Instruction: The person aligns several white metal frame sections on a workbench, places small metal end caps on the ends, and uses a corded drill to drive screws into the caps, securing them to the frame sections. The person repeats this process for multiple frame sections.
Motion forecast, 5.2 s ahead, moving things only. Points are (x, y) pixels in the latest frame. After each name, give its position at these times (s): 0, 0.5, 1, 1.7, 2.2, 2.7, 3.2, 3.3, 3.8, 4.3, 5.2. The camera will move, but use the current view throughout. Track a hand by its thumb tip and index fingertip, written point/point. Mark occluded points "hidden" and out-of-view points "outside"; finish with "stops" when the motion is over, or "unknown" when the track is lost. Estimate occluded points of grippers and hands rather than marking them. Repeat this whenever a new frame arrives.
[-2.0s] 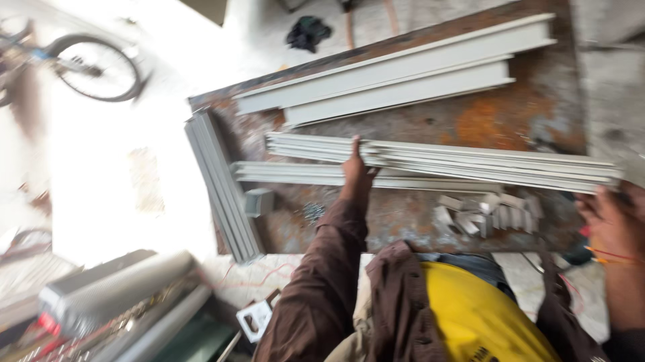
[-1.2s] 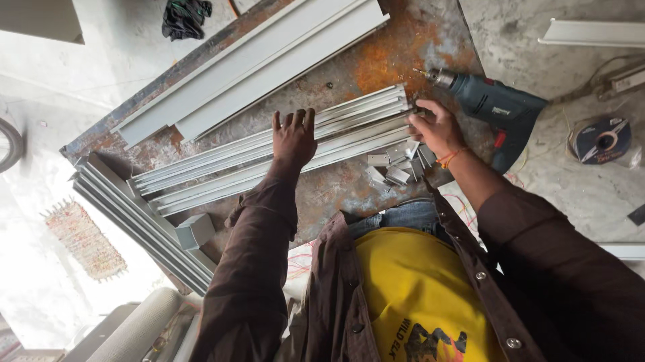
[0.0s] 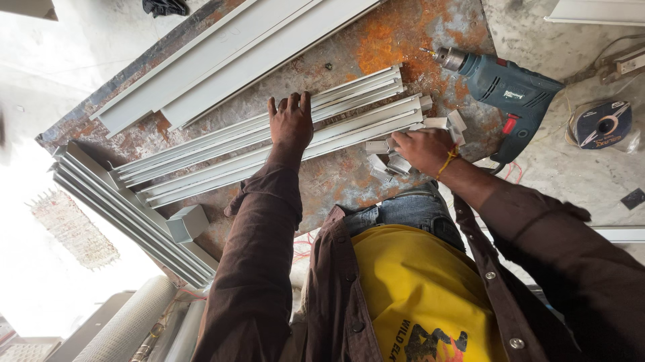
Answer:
white ribbed metal frame section: (262, 129) (262, 126) (262, 123) (261, 124) (261, 128) (264, 124) (261, 124) (259, 123) (252, 125) (232, 141) (232, 141)
teal corded drill: (509, 88) (509, 88) (509, 88) (509, 88) (509, 88) (509, 88) (509, 88) (509, 88) (509, 88) (487, 77) (522, 85)
small metal end cap: hidden (422, 85) (406, 73) (402, 76) stops
small metal end cap: hidden hidden hidden (387, 166) (412, 102) (409, 69) (400, 74) (399, 74) (392, 79) stops
left hand: (303, 115)/(305, 91) (304, 115)/(304, 93) (302, 115)/(302, 93) (303, 114)/(303, 93) (314, 129)/(308, 92) (317, 131)/(310, 93) (315, 127)/(312, 94) (317, 127)/(312, 94) (311, 106)/(310, 80) (299, 198)/(289, 196) (259, 211)/(253, 208)
right hand: (398, 150)/(397, 142) (421, 96)/(426, 87) (411, 80)/(406, 75) (384, 175)/(392, 170) (420, 110)/(425, 105) (413, 79)/(417, 71) (416, 82)/(412, 75) (416, 82)/(411, 75) (441, 84)/(432, 75) (520, 81)/(510, 93) (566, 102)/(526, 126)

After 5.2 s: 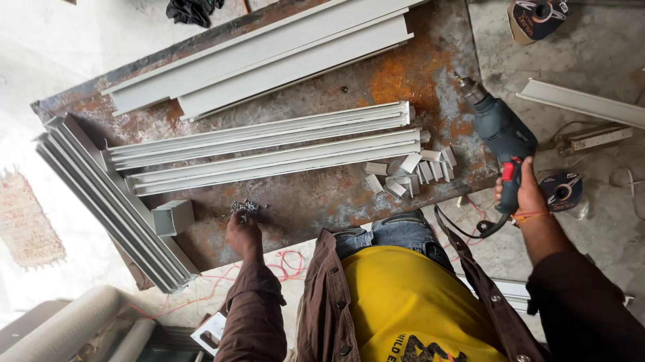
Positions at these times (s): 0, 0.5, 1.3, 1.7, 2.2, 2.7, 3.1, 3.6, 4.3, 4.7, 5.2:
white ribbed metal frame section: (262, 136) (262, 136) (262, 136) (262, 136) (262, 136) (262, 136) (258, 115) (258, 121) (256, 124) (253, 119) (251, 112)
teal corded drill: (504, 133) (620, 204) (471, 236) (461, 241) (457, 239) (470, 221) (484, 193) (482, 181) (448, 149) (440, 139) (427, 129)
small screw: hidden hidden (368, 152) (362, 160) (358, 167) (395, 127) (415, 116) (411, 115) hidden hidden hidden
left hand: (248, 215)/(243, 211) (230, 214)/(229, 206) (355, 152)/(364, 152) (355, 151)/(358, 158) (354, 151)/(351, 164) (357, 132)/(364, 147) (377, 89)/(393, 95) (372, 81)/(381, 97) (388, 137)/(407, 111) stops
right hand: (536, 153)/(502, 170) (614, 235)/(571, 215) (490, 289)/(477, 254) (481, 294)/(475, 240) (477, 293)/(472, 233) (473, 272)/(486, 216) (492, 244)/(506, 195) (493, 233)/(503, 186) (452, 199)/(470, 152) (439, 183)/(464, 143) (432, 177)/(453, 128)

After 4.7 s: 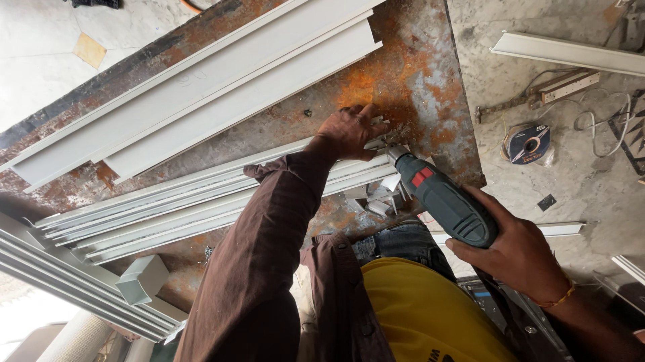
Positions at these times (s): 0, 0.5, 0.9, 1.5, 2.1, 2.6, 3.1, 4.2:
white ribbed metal frame section: (220, 191) (214, 181) (211, 182) (210, 179) (211, 180) (207, 183) (218, 189) (222, 181)
teal corded drill: (445, 201) (432, 194) (425, 196) (423, 193) (421, 188) (419, 182) (474, 195) (509, 187)
left hand: (377, 158)/(388, 129) (379, 156)/(389, 128) (379, 155)/(392, 129) (379, 153)/(393, 129) (378, 150)/(391, 127) (376, 155)/(389, 126) (379, 160)/(375, 109) (372, 118)/(350, 102)
right hand: (447, 244)/(467, 187) (439, 241)/(454, 173) (442, 250)/(446, 172) (433, 257)/(438, 171) (440, 252)/(435, 167) (442, 224)/(417, 161) (486, 236)/(495, 170) (519, 220)/(520, 186)

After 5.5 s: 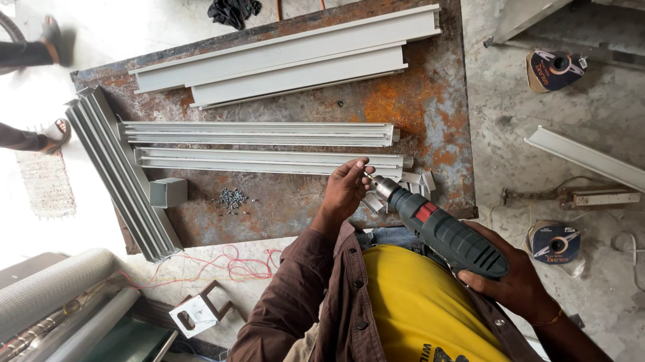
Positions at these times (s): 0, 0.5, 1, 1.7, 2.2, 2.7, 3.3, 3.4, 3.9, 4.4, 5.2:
white ribbed metal frame section: (258, 134) (258, 134) (253, 136) (255, 134) (255, 132) (260, 130) (253, 129) (251, 130) (277, 133) stops
teal corded drill: (445, 233) (422, 176) (398, 127) (395, 123) (378, 112) (387, 118) (381, 79) (378, 77) (472, 222) (399, 233) (335, 190)
small screw: (365, 173) (387, 145) hidden hidden hidden hidden hidden hidden hidden hidden hidden
small screw: hidden hidden hidden hidden hidden hidden hidden hidden hidden (333, 205) (263, 206)
left hand: (357, 163)/(365, 159) (374, 135)/(379, 135) (378, 155)/(376, 127) (379, 157)/(379, 130) (376, 154)/(378, 136) (376, 150)/(378, 136) (376, 155)/(377, 131) (377, 153)/(378, 124) (331, 182)/(324, 196) (329, 200)/(334, 196) (258, 205)/(263, 203)
right hand: (461, 275)/(465, 224) (449, 258)/(471, 216) (443, 214)/(471, 177) (438, 203)/(469, 165) (415, 199)/(433, 149) (420, 209)/(434, 155) (437, 180)/(436, 135) (436, 184)/(435, 136) (482, 294)/(501, 253) (411, 293)/(412, 244) (341, 224)/(344, 213)

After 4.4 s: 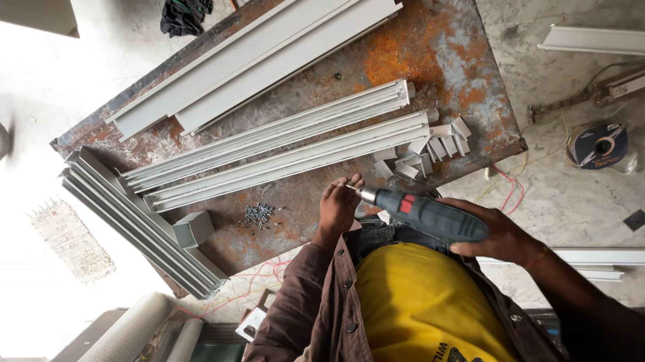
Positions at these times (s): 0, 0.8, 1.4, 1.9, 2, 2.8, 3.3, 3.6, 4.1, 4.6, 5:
teal corded drill: (431, 217) (343, 183) (338, 170) (359, 153) (359, 153) (359, 153) (359, 153) (359, 153) (359, 153) (306, 170) (346, 162)
small metal end cap: hidden (380, 168) (380, 168) (382, 171) (386, 170) (432, 116) (425, 118) stops
small screw: (348, 186) (279, 210) (276, 214) (277, 213) hidden hidden hidden hidden hidden (274, 214) (281, 218)
left hand: (342, 183)/(345, 178) (274, 211)/(278, 207) (272, 217)/(277, 213) (274, 216)/(282, 212) (276, 218)/(286, 215) (367, 139)/(366, 119) (366, 140)/(366, 119) (366, 140)/(366, 119) (361, 149)/(357, 123) (299, 228)/(303, 227) (343, 246)/(341, 241)
right hand: (456, 252)/(442, 202) (362, 204)/(362, 191) (363, 199)/(374, 174) (389, 173)/(395, 174) (393, 172)/(400, 173) (438, 121)/(445, 121) (427, 126)/(431, 123) (428, 127)/(429, 118) (423, 130)/(426, 123) (351, 187)/(374, 177) (364, 184)/(372, 180)

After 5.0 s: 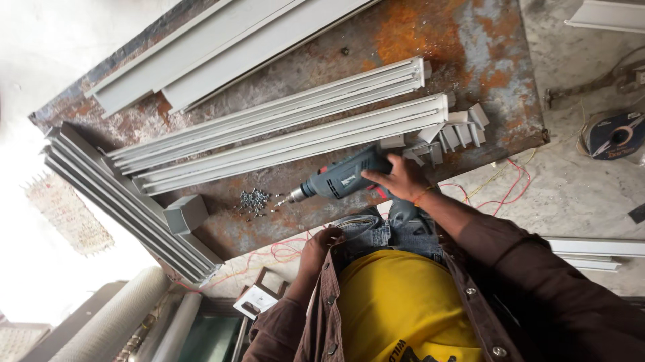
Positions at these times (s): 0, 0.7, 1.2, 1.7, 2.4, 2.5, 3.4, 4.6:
teal corded drill: (349, 174) (634, 209) (510, 172) (466, 135) (461, 130) (461, 129) (450, 123) (416, 96)
small screw: (277, 205) (485, 91) hidden hidden hidden hidden hidden hidden
left hand: (342, 238)/(339, 232) (421, 139)/(442, 103) (424, 129)/(441, 110) (423, 135)/(437, 115) (424, 127)/(439, 112) (422, 132)/(440, 112) (425, 130)/(442, 114) (428, 122)/(438, 115)
right hand: (367, 175)/(375, 170) (626, 261)/(583, 227) (510, 245)/(534, 197) (483, 220)/(517, 177) (481, 220)/(519, 174) (482, 219)/(519, 173) (477, 214)/(514, 169) (500, 189)/(476, 144)

